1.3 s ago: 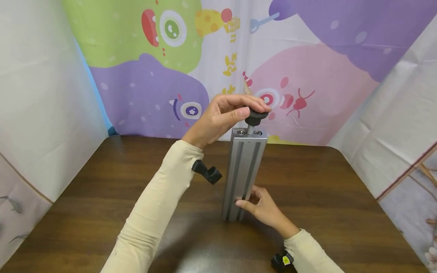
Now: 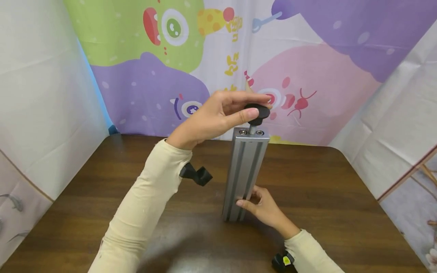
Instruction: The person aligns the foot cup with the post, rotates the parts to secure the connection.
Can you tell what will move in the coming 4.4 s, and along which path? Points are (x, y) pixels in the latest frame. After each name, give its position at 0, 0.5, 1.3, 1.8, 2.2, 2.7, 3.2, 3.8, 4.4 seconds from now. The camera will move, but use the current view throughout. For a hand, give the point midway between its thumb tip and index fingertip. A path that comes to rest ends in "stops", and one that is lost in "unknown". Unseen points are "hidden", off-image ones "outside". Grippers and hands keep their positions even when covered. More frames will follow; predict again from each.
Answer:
left hand: (259, 110) (258, 109) (269, 112) (265, 108) (258, 118) (258, 110) (258, 101) (259, 117) (259, 114)

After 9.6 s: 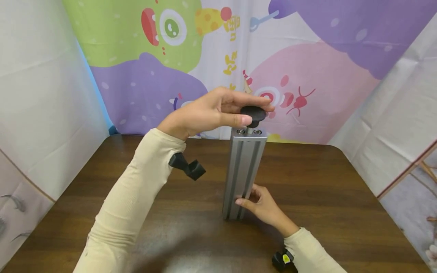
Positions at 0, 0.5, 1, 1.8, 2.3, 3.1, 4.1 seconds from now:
left hand: (257, 115) (257, 102) (258, 117) (261, 110) (255, 121) (256, 108) (255, 112)

